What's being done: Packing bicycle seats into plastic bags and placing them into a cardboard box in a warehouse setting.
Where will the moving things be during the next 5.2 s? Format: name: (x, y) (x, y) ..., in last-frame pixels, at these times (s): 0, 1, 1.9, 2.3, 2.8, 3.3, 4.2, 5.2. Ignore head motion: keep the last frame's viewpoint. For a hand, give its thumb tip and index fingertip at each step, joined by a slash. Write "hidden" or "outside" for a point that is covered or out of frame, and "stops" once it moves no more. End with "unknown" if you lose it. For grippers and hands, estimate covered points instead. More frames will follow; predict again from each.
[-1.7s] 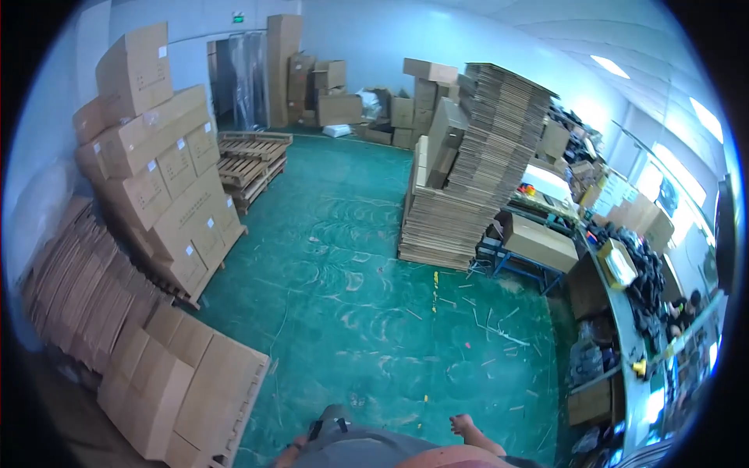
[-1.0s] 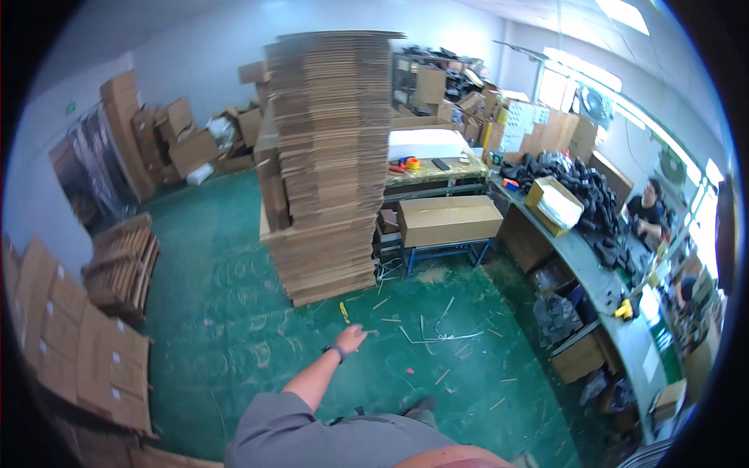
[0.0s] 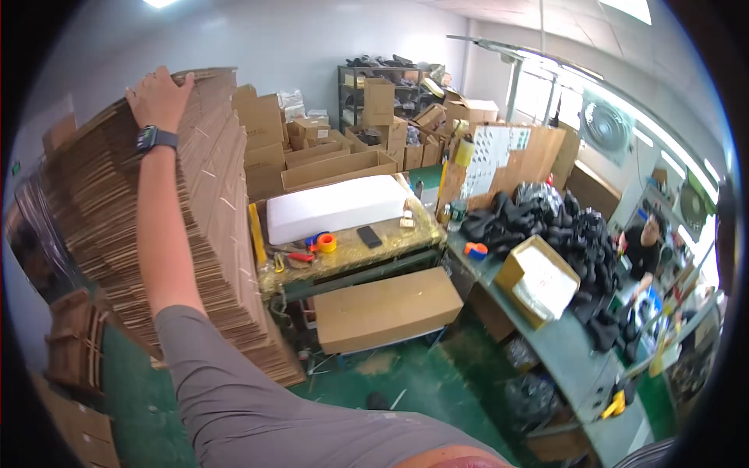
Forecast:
long cardboard box: (158, 84) (286, 183) (400, 304) (410, 313) (418, 288) (413, 286) (414, 266) (416, 297)
blue and orange tape dispenser: (475, 249) (475, 249) (475, 249) (475, 249) (475, 249) (475, 249) (475, 249) (487, 264)
left hand: (184, 78)/(156, 80) (448, 234)/(461, 226) (408, 328)/(397, 336) (360, 356)/(352, 365) (348, 341)/(322, 335) (313, 303)/(307, 313) (379, 304)/(363, 281) (389, 289)/(373, 268)
right hand: (489, 424)/(486, 422) (427, 199)/(405, 210) (459, 231)/(447, 229) (450, 247)/(447, 253) (477, 216)/(487, 193) (486, 221)/(480, 216) (417, 226)/(415, 219) (493, 263)/(493, 264)

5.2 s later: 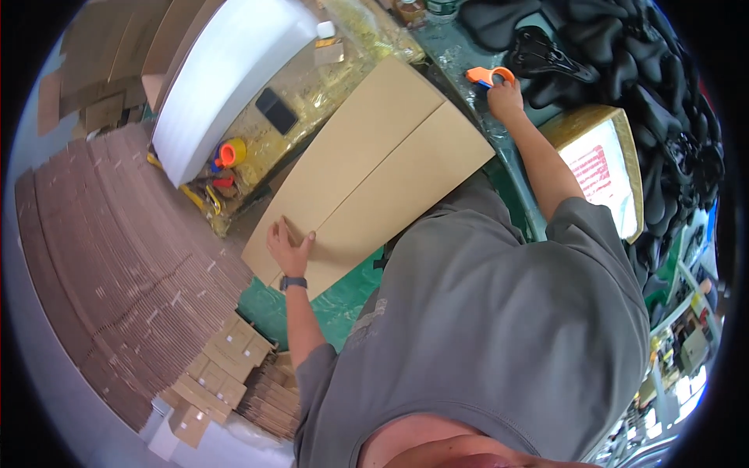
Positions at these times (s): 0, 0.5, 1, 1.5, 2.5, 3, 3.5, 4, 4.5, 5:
long cardboard box: (369, 175) (344, 213) (339, 213) (341, 209) (280, 273) (329, 203) (372, 178) (335, 209) (358, 186) (362, 182)
blue and orange tape dispenser: (491, 77) (320, 114) (285, 148) (406, 269) (276, 291) (275, 275) (378, 161) (392, 156) (392, 142) (431, 76)
left hand: (313, 235)/(283, 217) (332, 222)/(288, 191) (334, 217)/(289, 190) (327, 216)/(285, 189) (257, 316)/(254, 302) (270, 259)/(284, 253) (263, 259)/(274, 259) (323, 149)/(304, 109) (336, 167)/(302, 178) (337, 166)/(304, 177)
right hand: (497, 97)/(498, 94) (315, 136)/(317, 106) (265, 158)/(275, 150) (395, 283)/(398, 265) (288, 300)/(266, 303) (282, 281)/(272, 275) (388, 175)/(365, 169) (387, 159)/(367, 153) (418, 138)/(397, 134) (478, 102)/(465, 92)

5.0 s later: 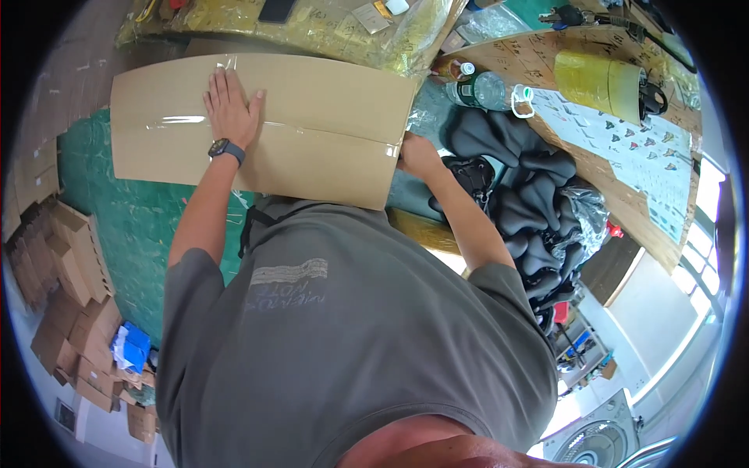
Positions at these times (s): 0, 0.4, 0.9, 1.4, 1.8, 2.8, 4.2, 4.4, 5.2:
long cardboard box: (263, 126) (254, 123) (217, 133) (110, 144) (231, 123) (261, 109) (251, 84) (252, 86) (263, 88)
blue and orange tape dispenser: (399, 118) (435, 115) (423, 124) hidden hidden (460, 112) (319, 13) stops
small white-capped bottle: (394, 7) (394, 7) (394, 7) (394, 7) (394, 7) (394, 7) (437, 2) outside outside
left hand: (259, 93)/(228, 72) (259, 92)/(226, 71) (163, 108)/(138, 106) (49, 169)/(63, 141) (101, 127)/(118, 118) (190, 145)/(195, 145) (188, 126)/(188, 124) (185, 124)/(186, 125) (190, 115)/(188, 119)
right hand: (399, 162)/(399, 148) (424, 126)/(430, 112) (393, 117)/(423, 122) (455, 289)/(464, 254) (388, 208)/(385, 192) (440, 128)/(438, 132) outside outside (358, 35)/(369, 30)

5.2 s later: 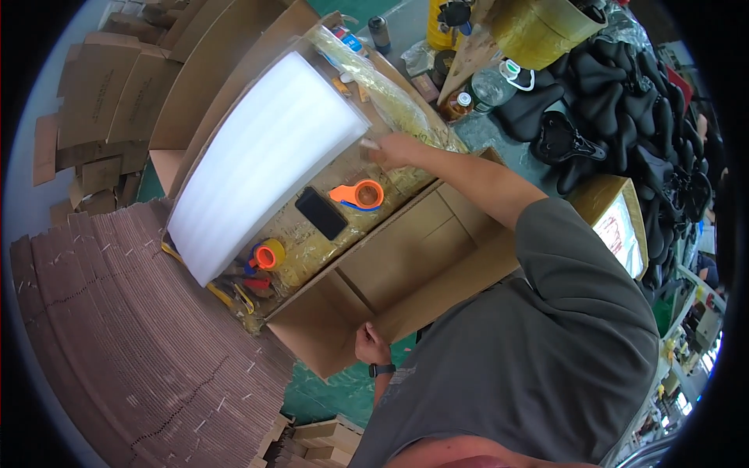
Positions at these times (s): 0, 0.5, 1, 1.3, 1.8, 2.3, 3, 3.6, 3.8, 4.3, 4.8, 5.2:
long cardboard box: (392, 263) (388, 268) (390, 276) (406, 265) (426, 268) (468, 257) (475, 242) stops
small cardboard piece: (371, 146) (351, 84) hidden hidden hidden hidden hidden hidden hidden hidden hidden hidden
black bicycle seat: (565, 140) (565, 140) (565, 140) (565, 140) (565, 140) hidden hidden (552, 130) (539, 118) (635, 230) (611, 335) (594, 343)
left hand: (368, 322)/(368, 324) (372, 322)/(371, 322) (412, 322)/(401, 309) (428, 310)/(421, 292) (506, 296)/(501, 277) (568, 303)/(573, 287) (583, 298)/(585, 284) (566, 153)/(570, 131) (549, 139)/(554, 120) (642, 249)/(650, 247) (610, 281)/(607, 273) (609, 266)/(606, 264)
right hand: (389, 162)/(387, 148) (356, 93)/(362, 71) (503, 205)/(520, 175) (522, 236)/(543, 214) (563, 295)/(570, 269) (626, 276)/(625, 267) (649, 250)/(648, 251) (595, 291)/(587, 290) (590, 299)/(589, 300) (640, 291)/(631, 273) (602, 337)/(595, 332) (588, 341)/(580, 340)

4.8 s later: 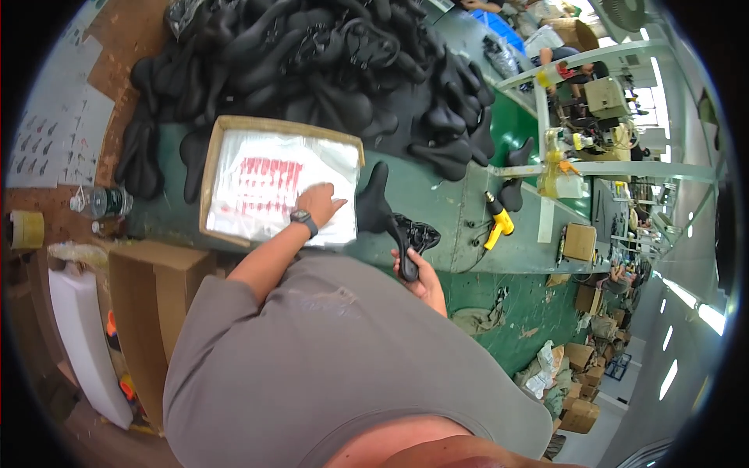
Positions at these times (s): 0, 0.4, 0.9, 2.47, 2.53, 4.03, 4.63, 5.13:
black bicycle seat: (373, 201) (373, 201) (373, 201) (389, 237) (388, 248) (221, 89) (168, 43) (168, 43)
black bicycle seat: (412, 240) (417, 258) (329, 207) (159, 106) stops
black bicycle seat: hidden hidden hidden hidden hidden (328, 88) (359, 103) (379, 253)
clear plastic bag: (284, 187) (287, 186) (283, 183) (158, 106) stops
clear plastic bag: hidden hidden hidden (293, 194) (293, 192) (227, 69) (168, 42) (168, 42)
left hand: (343, 198)/(331, 195) (326, 186)/(325, 187) (299, 186)/(301, 181) (344, 204)/(336, 197) (344, 204)/(336, 198) (206, 86)/(224, 83) (343, 186)/(332, 183) (344, 193)/(336, 188)
right hand: (409, 249)/(397, 251) (413, 261)/(408, 265) (336, 236)/(343, 206) (396, 237)/(409, 236) (394, 265)/(405, 264) (304, 136)/(306, 109) (354, 98)/(376, 88) (370, 282)/(394, 275)

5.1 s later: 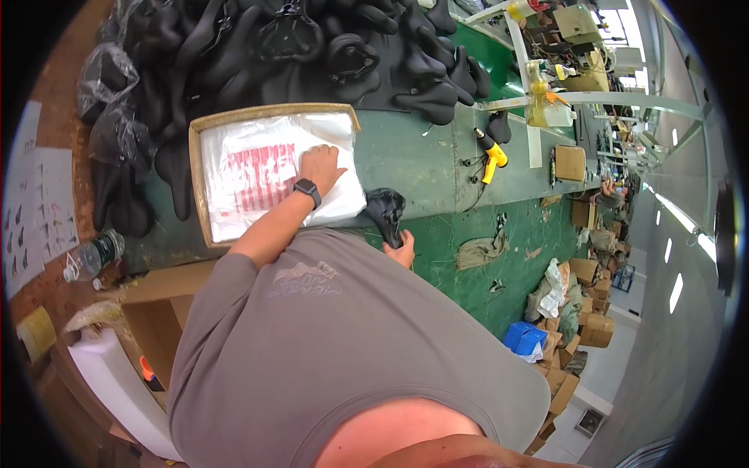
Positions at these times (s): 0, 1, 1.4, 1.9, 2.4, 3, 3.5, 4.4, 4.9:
black bicycle seat: (386, 212) (317, 162) (175, 90) (103, 150) stops
black bicycle seat: (351, 64) (351, 64) (351, 64) (356, 84) (375, 169) (378, 182) (404, 200) (220, 98) (145, 55)
clear plastic bag: (279, 173) (314, 155) (171, 77) (103, 150) stops
clear plastic bag: hidden hidden (283, 173) (283, 173) (283, 173) (279, 171) (282, 167) (214, 81) (146, 52)
left hand: (341, 162)/(332, 159) (253, 218)/(268, 222) (171, 111)/(189, 101) (320, 145)/(321, 136) (338, 174)/(329, 166) (342, 163)/(331, 158) (322, 159)/(326, 159) (241, 136)/(239, 122) (281, 103)/(280, 96)
right hand: (384, 243)/(406, 230) (333, 207)/(338, 178) (306, 161)/(299, 136) (376, 90)/(370, 96) (371, 201)/(367, 202) (394, 210)/(403, 198) (396, 236)/(392, 224) (297, 186)/(285, 132) (386, 94)/(385, 71)

